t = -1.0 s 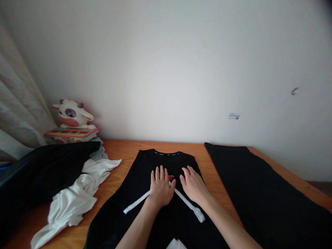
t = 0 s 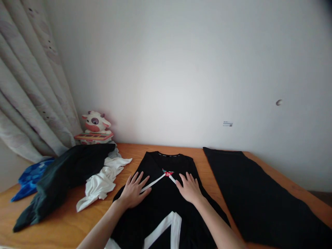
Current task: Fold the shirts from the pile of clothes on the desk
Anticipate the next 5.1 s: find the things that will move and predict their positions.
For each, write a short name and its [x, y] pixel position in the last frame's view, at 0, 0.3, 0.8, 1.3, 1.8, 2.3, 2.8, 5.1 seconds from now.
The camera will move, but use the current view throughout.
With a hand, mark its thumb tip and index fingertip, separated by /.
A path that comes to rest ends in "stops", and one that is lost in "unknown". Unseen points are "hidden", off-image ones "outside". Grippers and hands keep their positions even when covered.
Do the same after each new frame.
black shirt with white trim: [166, 202] [167, 201] [169, 190] [170, 183] [171, 181] [171, 185] [171, 197] [172, 209]
left hand: [150, 189]/[149, 176] [150, 187]/[150, 176] [156, 178]/[155, 169] [158, 171]/[155, 165] [144, 222]/[150, 187] [132, 192]/[134, 194] [116, 229]/[121, 206] unknown

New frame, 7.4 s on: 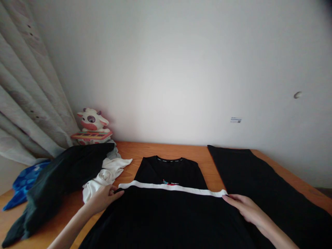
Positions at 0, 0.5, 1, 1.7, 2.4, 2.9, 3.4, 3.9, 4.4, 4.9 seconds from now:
black shirt with white trim: [170, 206] [172, 198] [170, 194] [169, 190] [170, 191] [170, 191] [173, 194] [173, 193] [171, 199] [169, 202]
left hand: [123, 191]/[117, 193] [125, 175]/[122, 171] [136, 161]/[130, 161] [133, 153]/[135, 149] [151, 170]/[148, 163] [111, 204]/[107, 207] [116, 204]/[116, 198] [117, 204]/[121, 190] [104, 211]/[104, 205] [139, 202]/[144, 194]
right hand: [223, 195]/[223, 199] [230, 193]/[229, 195] [215, 173]/[214, 176] [206, 160]/[204, 157] [186, 169]/[191, 164] [220, 203]/[223, 198] [236, 220]/[235, 223] [238, 216]/[236, 216] unknown

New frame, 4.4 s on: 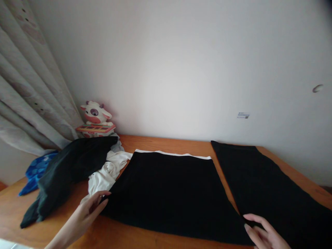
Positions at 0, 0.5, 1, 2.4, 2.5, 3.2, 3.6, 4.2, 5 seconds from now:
left hand: [108, 201]/[109, 195] [142, 195]/[147, 187] [169, 172]/[166, 162] [143, 160]/[139, 158] [143, 162]/[139, 158] [144, 163]/[139, 157] [146, 162]/[142, 157] [144, 162]/[139, 159] [149, 163]/[144, 156]

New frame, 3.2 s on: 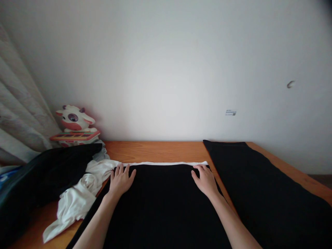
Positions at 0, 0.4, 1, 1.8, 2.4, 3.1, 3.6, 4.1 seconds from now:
left hand: [133, 171]/[127, 165] [135, 169]/[130, 164] [131, 170]/[127, 167] [138, 171]/[132, 163] [160, 184]/[160, 167] [162, 191]/[162, 176] stops
right hand: [194, 170]/[193, 168] [194, 170]/[193, 168] [196, 169]/[199, 168] [190, 170]/[191, 165] [189, 173]/[194, 166] [168, 184]/[167, 170] [166, 185]/[168, 173] [168, 186]/[170, 175]

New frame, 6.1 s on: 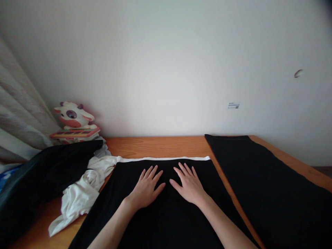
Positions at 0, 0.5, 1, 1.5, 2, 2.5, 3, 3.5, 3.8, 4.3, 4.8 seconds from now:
left hand: [165, 185]/[164, 171] [165, 185]/[164, 172] [153, 177]/[150, 166] [145, 174]/[141, 164] [141, 171]/[137, 162] [144, 169]/[142, 160] [165, 187]/[167, 176] [164, 187]/[167, 176] [165, 187]/[167, 176] [165, 185]/[167, 174] [165, 177]/[169, 169]
right hand: [171, 179]/[174, 168] [173, 177]/[179, 166] [173, 177]/[179, 166] [174, 177]/[179, 166] [189, 169]/[197, 161] [186, 167]/[188, 158] [172, 185]/[169, 175] [172, 185]/[170, 175] [173, 183]/[172, 173] [173, 180]/[172, 173] [173, 174]/[171, 168]

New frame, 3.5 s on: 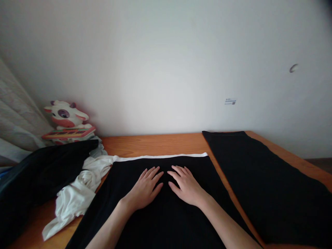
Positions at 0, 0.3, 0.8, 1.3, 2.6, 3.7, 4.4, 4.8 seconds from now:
left hand: [162, 185]/[165, 173] [162, 185]/[165, 174] [163, 182]/[165, 172] [163, 175]/[167, 167] [138, 173]/[138, 165] [132, 175]/[135, 169] [133, 174]/[136, 169] [131, 175]/[128, 169]
right hand: [170, 182]/[168, 172] [170, 181]/[169, 170] [171, 178]/[169, 171] [171, 172]/[169, 165] [187, 169]/[187, 161] [189, 169]/[187, 164] [189, 169]/[187, 165] [190, 170]/[190, 164]

